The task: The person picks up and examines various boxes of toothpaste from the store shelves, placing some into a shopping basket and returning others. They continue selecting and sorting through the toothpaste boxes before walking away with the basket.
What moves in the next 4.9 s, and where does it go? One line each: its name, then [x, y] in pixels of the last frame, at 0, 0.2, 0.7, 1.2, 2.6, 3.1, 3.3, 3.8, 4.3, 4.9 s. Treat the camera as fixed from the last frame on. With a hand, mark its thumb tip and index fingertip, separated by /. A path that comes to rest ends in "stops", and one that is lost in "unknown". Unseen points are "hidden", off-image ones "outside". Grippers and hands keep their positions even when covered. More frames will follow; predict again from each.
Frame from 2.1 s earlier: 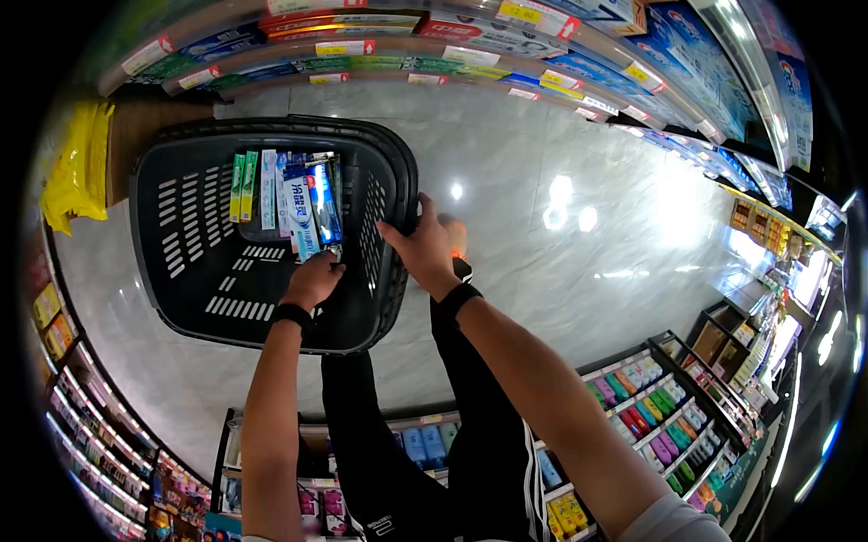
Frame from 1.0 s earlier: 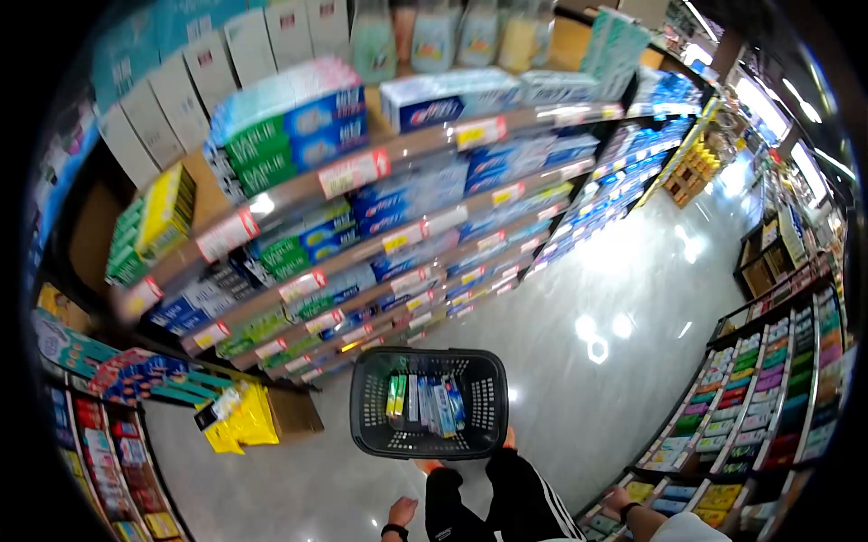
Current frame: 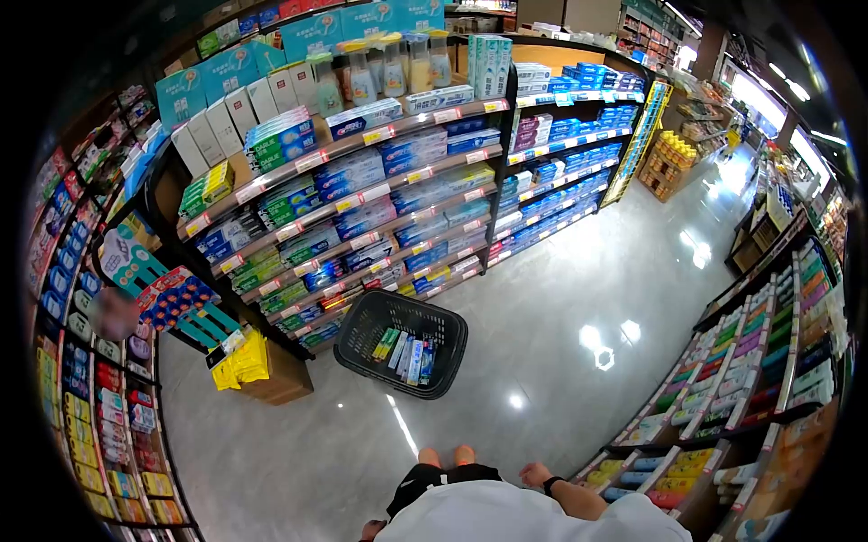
teal and white toothpaste box: [495, 68] [495, 68] [495, 68] [495, 68] [495, 68] [495, 68] [495, 64] [495, 53] [449, 198] [393, 283]
left hand: [382, 518]/[379, 521] [379, 496]/[379, 503] [383, 471]/[383, 476] [379, 460]/[378, 466] [406, 380]/[406, 384] [439, 429]/[443, 432] unknown
right hand: [525, 473]/[520, 472] [524, 471]/[519, 472] [542, 486]/[540, 486] [539, 449]/[533, 450] [537, 208]/[539, 189] [494, 48]/[492, 28] unknown

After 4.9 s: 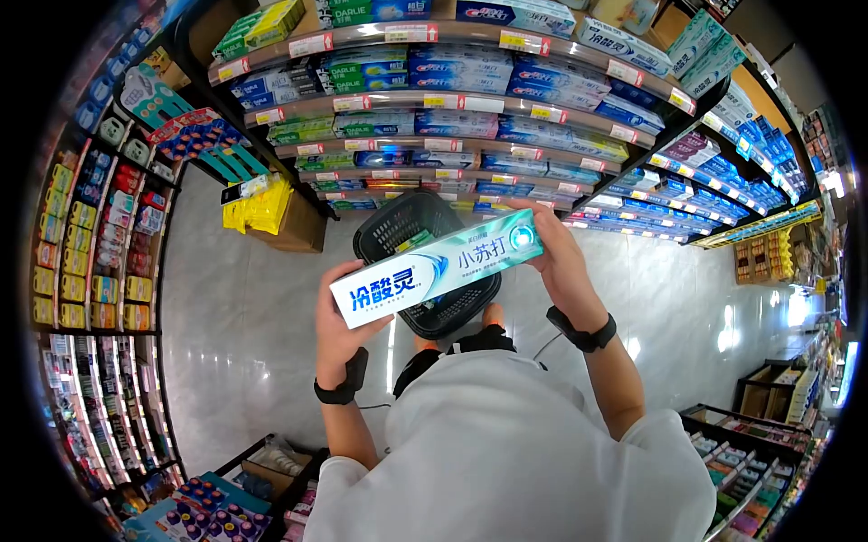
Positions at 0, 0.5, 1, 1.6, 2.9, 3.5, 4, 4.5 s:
teal and white toothpaste box: [437, 268] [420, 288] [492, 253] [507, 248] [527, 249] [492, 269] [436, 306] [437, 324]
left hand: [393, 314]/[355, 259] [379, 317]/[340, 237] [447, 272]/[428, 227] [495, 264]/[467, 195] [495, 279]/[471, 239] [465, 300]/[446, 264] [400, 309]/[402, 284] [378, 326]/[371, 317]
right hand: [542, 209]/[510, 200] [531, 248]/[502, 237] [585, 237]/[566, 233] [589, 222]/[567, 210] [598, 208]/[581, 200] [552, 239]/[544, 227] [461, 321]/[463, 296] [435, 316]/[450, 313]

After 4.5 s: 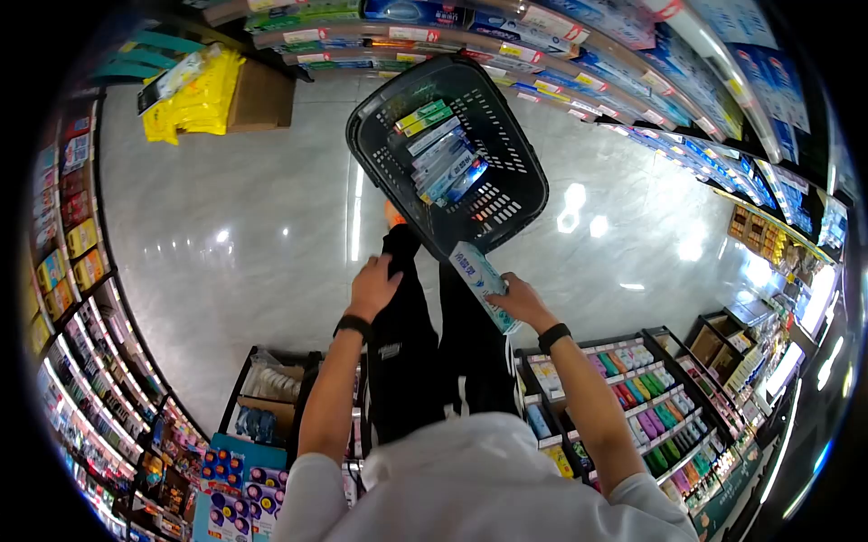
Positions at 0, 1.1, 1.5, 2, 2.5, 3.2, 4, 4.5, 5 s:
teal and white toothpaste box: [484, 286] [475, 189] [480, 186] [482, 181] [510, 149] stops
left hand: [399, 285]/[385, 266] [417, 284]/[400, 269] [421, 288]/[402, 273] [422, 287]/[406, 275] [421, 286]/[406, 274] [323, 156]/[322, 154] [372, 110]/[356, 108] [353, 136]/[338, 138] [353, 155]/[339, 160]
right hand: [488, 286]/[501, 270] [479, 191]/[484, 189] [486, 183]/[491, 182] [481, 185]/[492, 175] [451, 226]/[451, 219] [499, 251]/[503, 252] [505, 239]/[509, 238] [514, 234]/[518, 230] [532, 217]/[537, 213]

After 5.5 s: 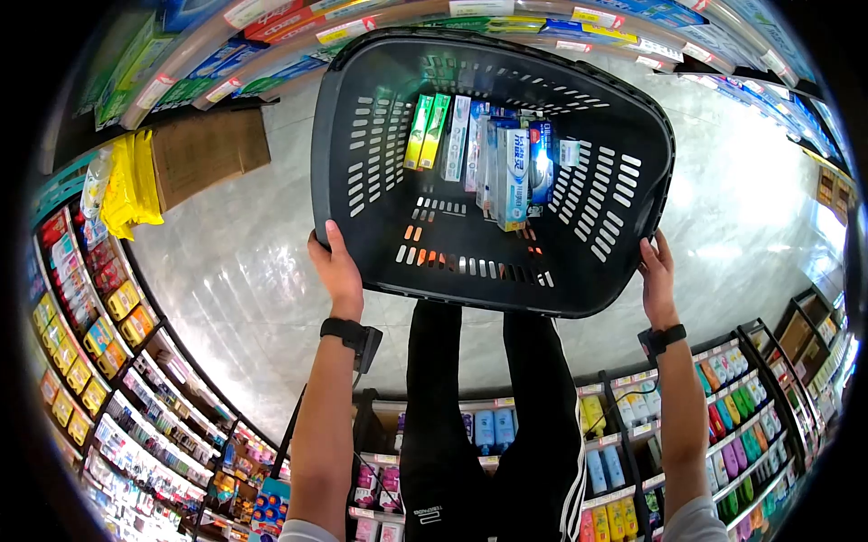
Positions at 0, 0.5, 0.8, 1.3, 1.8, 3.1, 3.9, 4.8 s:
black plastic shopping basket: [488, 173] [492, 162] [484, 162] [485, 162] [473, 159] [516, 161] stops
pair of green and yellow Darlie toothpaste boxes: [426, 131] [426, 131] [426, 131] [426, 131] [426, 131] hidden outside outside
left hand: [320, 221]/[318, 224] [337, 223]/[331, 230] [330, 224]/[326, 229] [334, 224]/[332, 230] [322, 177]/[315, 181] [354, 316]/[355, 323] [310, 453]/[294, 408] unknown
right hand: [638, 235]/[643, 222] [655, 205]/[656, 193] [647, 204]/[647, 192] [650, 202]/[648, 189] [631, 177]/[655, 167] [409, 141]/[443, 113] outside/[521, 473] outside

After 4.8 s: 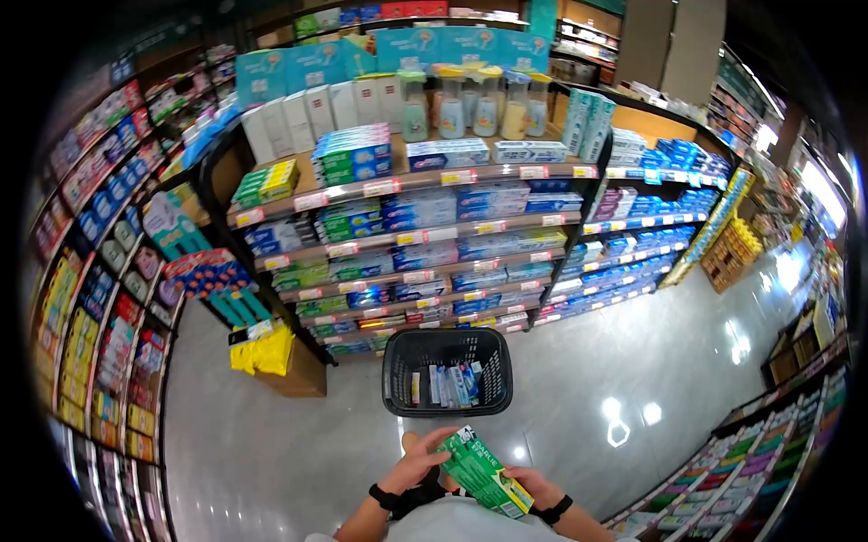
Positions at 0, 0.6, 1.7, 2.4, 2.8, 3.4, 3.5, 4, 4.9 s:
pair of green and yellow Darlie toothpaste boxes: [486, 473] [453, 460] [282, 411] [276, 319] [260, 226] [266, 184] stops
left hand: [449, 449]/[457, 427] [408, 443]/[410, 428] [238, 402]/[246, 400] [241, 312]/[243, 304] [227, 233]/[222, 213] [231, 180]/[233, 176] [226, 178]/[235, 177] [222, 171]/[239, 173] [224, 172]/[240, 171]
right hand: [503, 469]/[478, 466] [502, 446]/[470, 451] [300, 406]/[298, 393] [283, 307]/[286, 294] [272, 222]/[276, 193] [273, 165]/[288, 150] [274, 160]/[289, 152] stops

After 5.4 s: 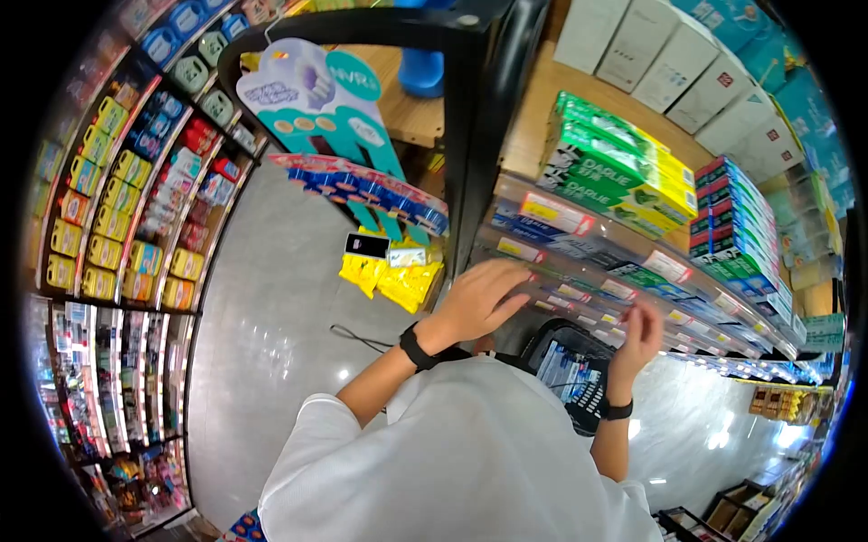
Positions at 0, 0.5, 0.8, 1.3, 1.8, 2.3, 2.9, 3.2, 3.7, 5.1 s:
teal and white toothpaste box: hidden hidden [593, 375] [593, 375] [593, 375] [593, 375] [593, 375] [593, 375] [593, 375] [648, 405]
white and light blue toothpaste box: [570, 382] [570, 382] [570, 382] [570, 382] [570, 382] [570, 382] [569, 376] [564, 384] [568, 382] [592, 404]
left hand: [520, 297]/[520, 272] [368, 385]/[366, 386] [394, 347]/[394, 348] [410, 384]/[408, 380] [405, 422]/[396, 419] [578, 382]/[572, 380] [565, 381]/[557, 379] [572, 369]/[557, 369] [569, 371]/[560, 365] [584, 388]/[582, 370]
right hand: [632, 307]/[633, 299] [536, 445]/[536, 442] [530, 435]/[530, 427] [493, 498]/[497, 490] [518, 494]/[520, 486] [571, 425]/[574, 423] [560, 390]/[569, 390] [565, 390]/[563, 393] [570, 396]/[575, 391] [648, 423]/[653, 423]

